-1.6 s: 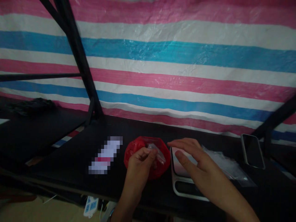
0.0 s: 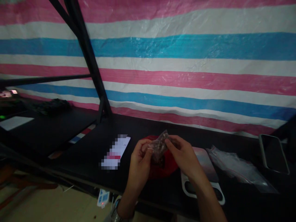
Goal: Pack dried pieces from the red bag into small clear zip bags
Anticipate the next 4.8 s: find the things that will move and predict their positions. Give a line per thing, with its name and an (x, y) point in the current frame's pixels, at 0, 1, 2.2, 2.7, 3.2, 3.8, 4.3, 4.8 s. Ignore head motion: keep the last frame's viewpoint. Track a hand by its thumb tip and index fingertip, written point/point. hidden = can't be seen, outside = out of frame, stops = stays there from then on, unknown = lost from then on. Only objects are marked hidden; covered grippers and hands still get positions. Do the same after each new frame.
small clear zip bag: (159, 144) (158, 139) (150, 145) (149, 141) (146, 145) (142, 145) (138, 144) (133, 143)
red plastic bag of dried pieces: (161, 159) (150, 159) (155, 161) (153, 160) (151, 160) (151, 161) (150, 161) (144, 163)
left hand: (154, 145)/(152, 143) (138, 141)/(132, 135) (144, 144)/(144, 143) (144, 141)/(144, 141) (142, 142)/(140, 145) (136, 143)/(138, 143) (133, 142)/(134, 144) (128, 140)/(129, 144)
right hand: (164, 139)/(162, 138) (164, 136)/(161, 133) (175, 150)/(172, 145) (168, 145)/(162, 141) (167, 148)/(165, 146) (162, 146)/(161, 148) (163, 146)/(161, 148) (155, 148)/(150, 145)

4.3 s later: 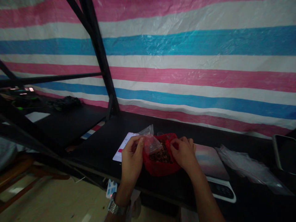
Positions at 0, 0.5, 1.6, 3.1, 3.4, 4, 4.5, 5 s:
small clear zip bag: (150, 140) (146, 139) (145, 123) (161, 129) (162, 136) (163, 152) (159, 150) (209, 128)
red plastic bag of dried pieces: (161, 156) (160, 157) (169, 148) (174, 156) (173, 151) (168, 159) (164, 158) (169, 157)
left hand: (145, 137)/(146, 139) (141, 135)/(141, 139) (146, 119)/(140, 120) (156, 125)/(156, 126) (163, 131)/(160, 132) (154, 137)/(153, 136) (151, 147)/(152, 145) (152, 149)/(153, 141)
right hand: (172, 143)/(170, 145) (165, 144)/(160, 141) (202, 132)/(198, 132) (196, 131)/(194, 129) (174, 170)/(171, 177) (179, 147)/(173, 146) (168, 151)/(163, 148) (212, 128)/(206, 128)

